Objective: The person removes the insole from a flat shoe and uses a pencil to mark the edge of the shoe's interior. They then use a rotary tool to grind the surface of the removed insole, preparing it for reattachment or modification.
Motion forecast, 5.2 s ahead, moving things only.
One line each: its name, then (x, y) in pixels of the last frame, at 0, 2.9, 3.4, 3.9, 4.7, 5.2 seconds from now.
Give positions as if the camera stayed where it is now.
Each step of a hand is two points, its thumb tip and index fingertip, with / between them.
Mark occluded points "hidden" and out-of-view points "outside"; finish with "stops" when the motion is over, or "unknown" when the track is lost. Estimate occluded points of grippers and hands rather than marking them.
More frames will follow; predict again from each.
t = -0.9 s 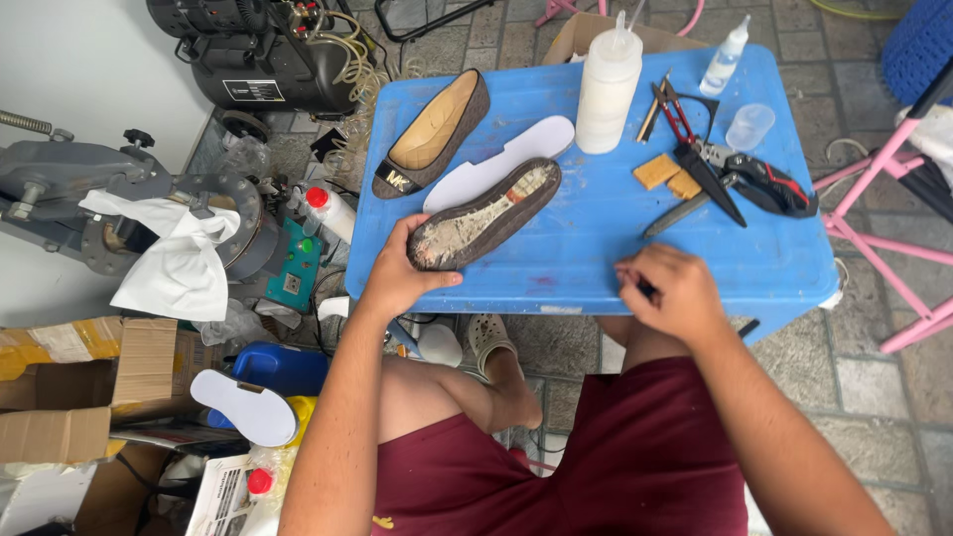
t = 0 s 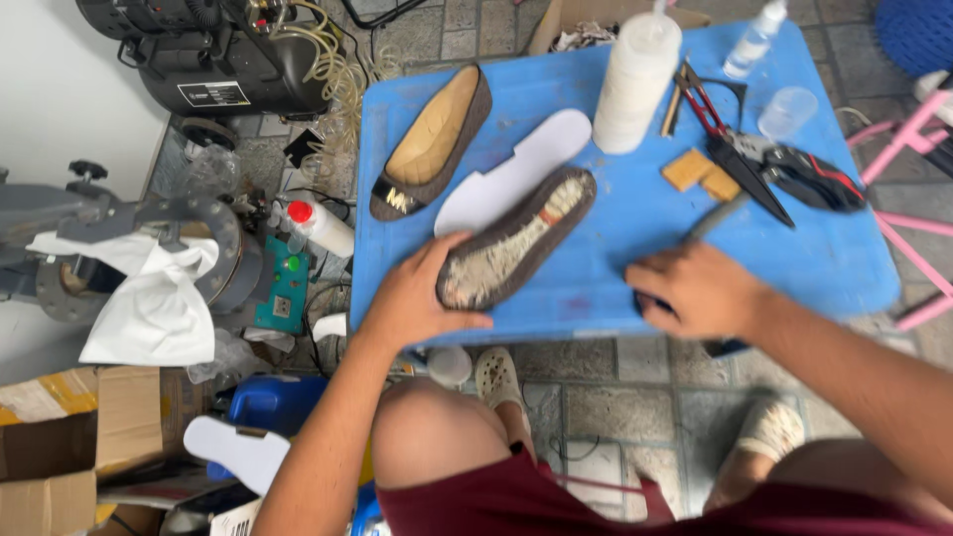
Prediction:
brown flat shoe with stripped bottom: (517, 241) (573, 256) stops
worn brown insole: hidden outside outside hidden (765, 181) (708, 262)
worn brown insole: hidden outside outside hidden (752, 204) (684, 281)
left hand: (486, 324)/(463, 233) outside unknown

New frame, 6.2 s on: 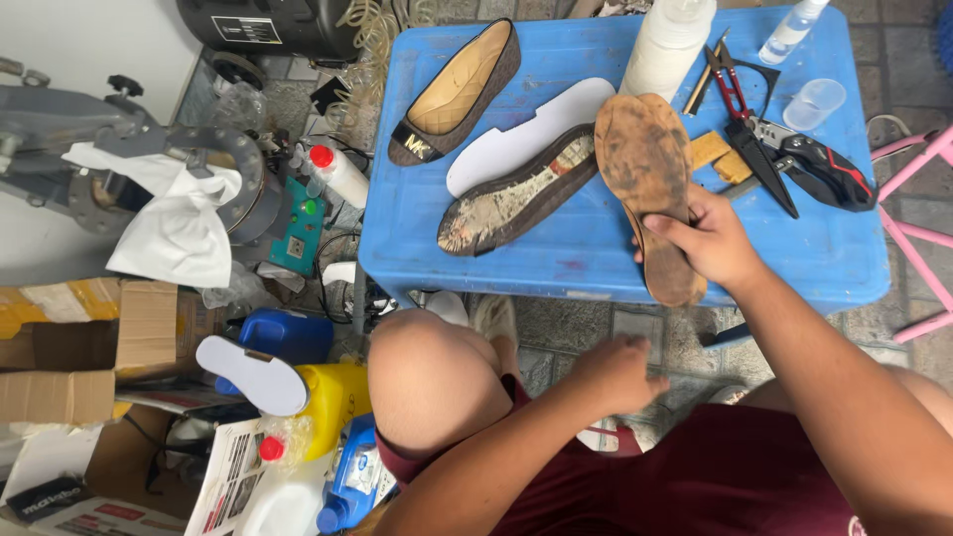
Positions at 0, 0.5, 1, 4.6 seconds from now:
worn brown insole: (670, 179) (712, 223) (921, 220) (796, 338)
worn brown insole: (649, 194) (690, 222) (893, 219) (683, 260)
blue plastic table: (618, 164) (619, 175) (601, 170) (625, 211)
left hand: (668, 388)/(641, 350) (589, 291)/(598, 278) (586, 279)/(597, 269) unknown
right hand: (650, 224)/(644, 203) (669, 279)/(709, 193) (891, 334)/outside outside

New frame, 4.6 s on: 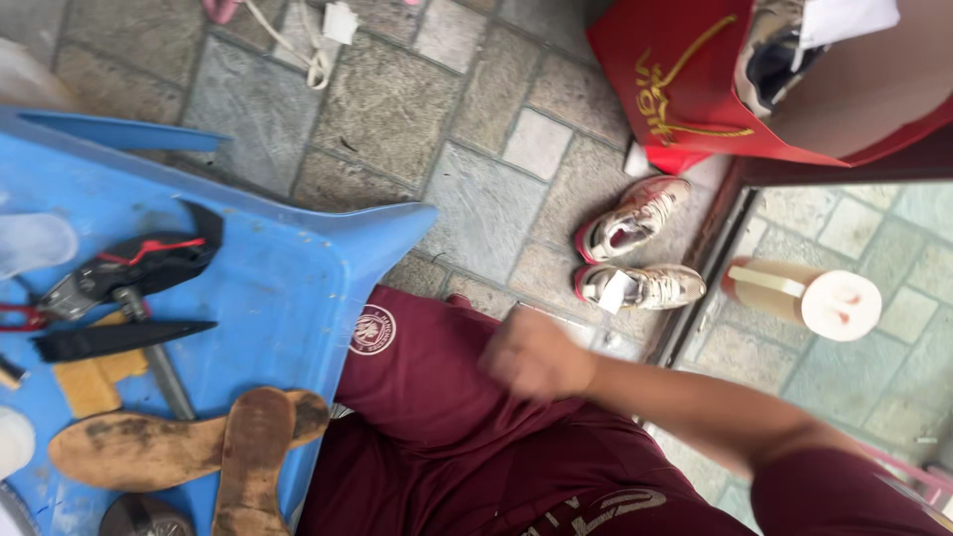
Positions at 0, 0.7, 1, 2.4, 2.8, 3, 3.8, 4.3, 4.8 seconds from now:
brown flat shoe with stripped bottom: (146, 518) outside outside outside outside outside outside outside outside
worn brown insole: (252, 469) (252, 469) (252, 469) outside outside outside outside outside outside
white patterned pencil: hidden hidden (530, 315) (141, 457) (118, 468) (170, 439) outside outside outside
right hand: (520, 364)/(518, 356) (653, 259)/(680, 247) (540, 326)/(554, 309) (196, 485)/(106, 457) (174, 494)/(76, 472) (225, 461)/(127, 437) outside outside outside

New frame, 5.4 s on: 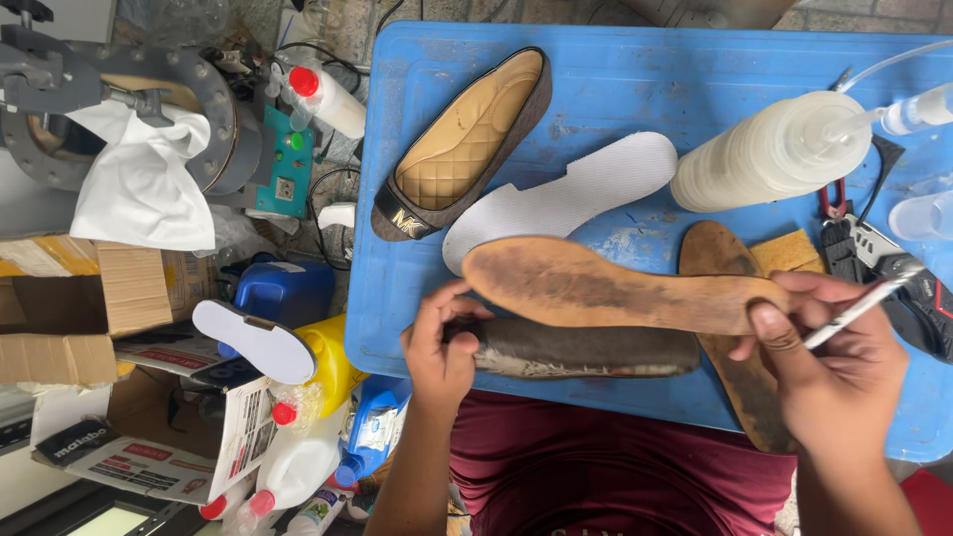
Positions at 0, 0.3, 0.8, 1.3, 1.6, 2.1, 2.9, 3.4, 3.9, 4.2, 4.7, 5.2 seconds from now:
brown flat shoe with stripped bottom: (581, 350) (551, 355) (568, 385) (565, 369) (565, 338) (583, 320) (582, 348) (579, 359) (609, 304) (621, 312) (616, 313) (600, 360)
worn brown insole: (625, 293) (714, 291) (678, 291) (653, 316) stops
worn brown insole: (737, 342) (737, 342) (737, 342) (773, 335) (827, 334) (688, 305) (617, 307) (634, 322) (615, 352) (608, 346) (595, 345) (546, 373)
white patterned pencil: (858, 308) (905, 309) (817, 291) (837, 379) outside (802, 378) (701, 421) (787, 290) (705, 359) (662, 371) (668, 410) (806, 352)
left hand: (467, 324)/(456, 277) (461, 292)/(448, 278) (471, 377)/(486, 364) (491, 377)/(496, 330) (508, 332)/(493, 274) (502, 265)/(496, 246) (481, 259)/(494, 250) (465, 257)/(498, 239) (492, 261)/(513, 248) (494, 254)/(506, 250) (513, 295)/(517, 253) (456, 307)/(464, 261)
right hand: (764, 317)/(786, 285) (829, 329)/(852, 300) (776, 325)/(791, 290) (798, 407)/(833, 385) (898, 404)/(893, 378) (763, 389)/(775, 369) (688, 390)/(695, 342) (735, 355)/(734, 327) (704, 366)/(699, 352) (658, 422)/(673, 346) (657, 412)/(672, 349) (770, 364)/(809, 324)

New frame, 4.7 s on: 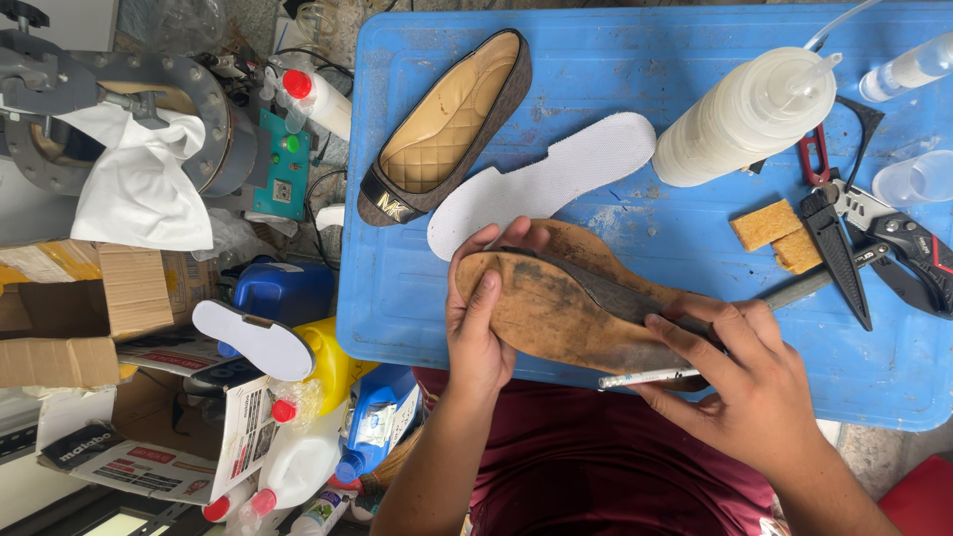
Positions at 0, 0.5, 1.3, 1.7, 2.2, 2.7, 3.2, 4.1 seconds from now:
brown flat shoe with stripped bottom: (596, 286) (573, 324) (616, 380) (612, 389) (616, 412) (619, 413) (611, 381) (590, 384)
worn brown insole: (578, 320) (525, 346) (657, 381) (659, 401) (658, 409) (658, 413) (644, 382) (622, 384)
white patterned pencil: (649, 377) (785, 314) (792, 287) stops
left hand: (493, 273)/(496, 233) (431, 279)/(437, 235) (649, 447)/(619, 307) (640, 461)/(612, 324) (649, 482)/(625, 344) (654, 477)/(626, 343) (641, 446)/(609, 299) (593, 386)/(590, 269)
right hand: (642, 384)/(652, 319) (753, 332)/(790, 291) (637, 444)/(669, 355) (661, 472)/(682, 379) (654, 481)/(666, 390) (655, 481)/(667, 391) (669, 434)/(646, 348) (624, 413)/(618, 314)

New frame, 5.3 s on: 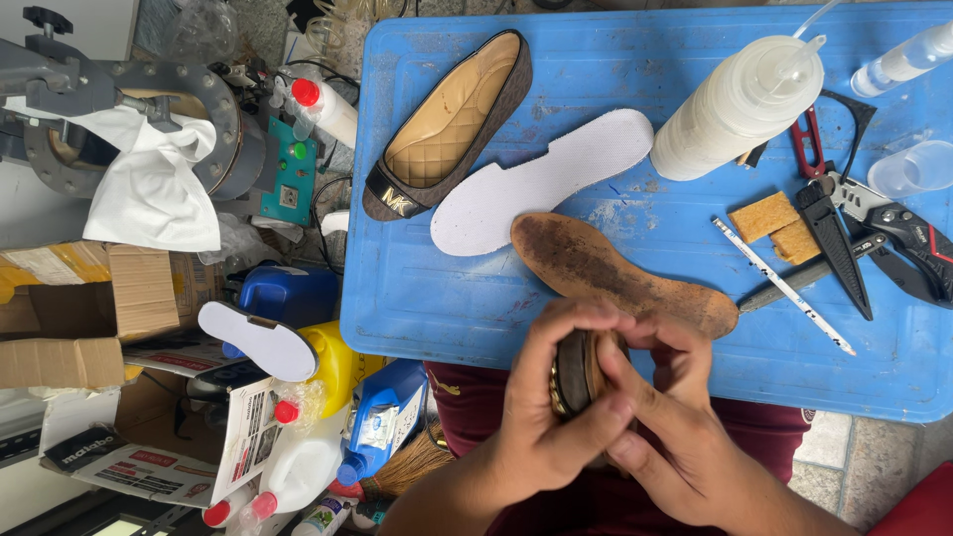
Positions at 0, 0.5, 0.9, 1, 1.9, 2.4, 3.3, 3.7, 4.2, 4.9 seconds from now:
brown flat shoe with stripped bottom: (572, 380) (558, 351) (578, 366) (577, 366) (568, 374) (567, 365) (518, 320) (540, 329) (537, 324) (561, 276)
worn brown insole: (599, 372) (566, 294) (591, 305) (591, 305) (584, 313) (579, 303) (538, 273) (553, 282) (549, 279) (535, 303)
left hand: (625, 395)/(601, 309) (480, 207)/(469, 148) (542, 238)/(523, 170) (537, 232)/(521, 170) (519, 235)/(518, 180) (511, 208)/(513, 155) (408, 160)/(425, 118) (415, 187)/(422, 147) (410, 197)/(418, 161) (391, 254)/(398, 215)
right hand: (607, 439)/(601, 352) (621, 445)/(623, 346) (647, 409)/(624, 343) (641, 408)/(616, 341) (630, 429)/(606, 354) (640, 391)/(598, 329) (668, 408)/(617, 331) (586, 411)/(637, 345) (608, 395)/(627, 343) (616, 416)/(611, 369)

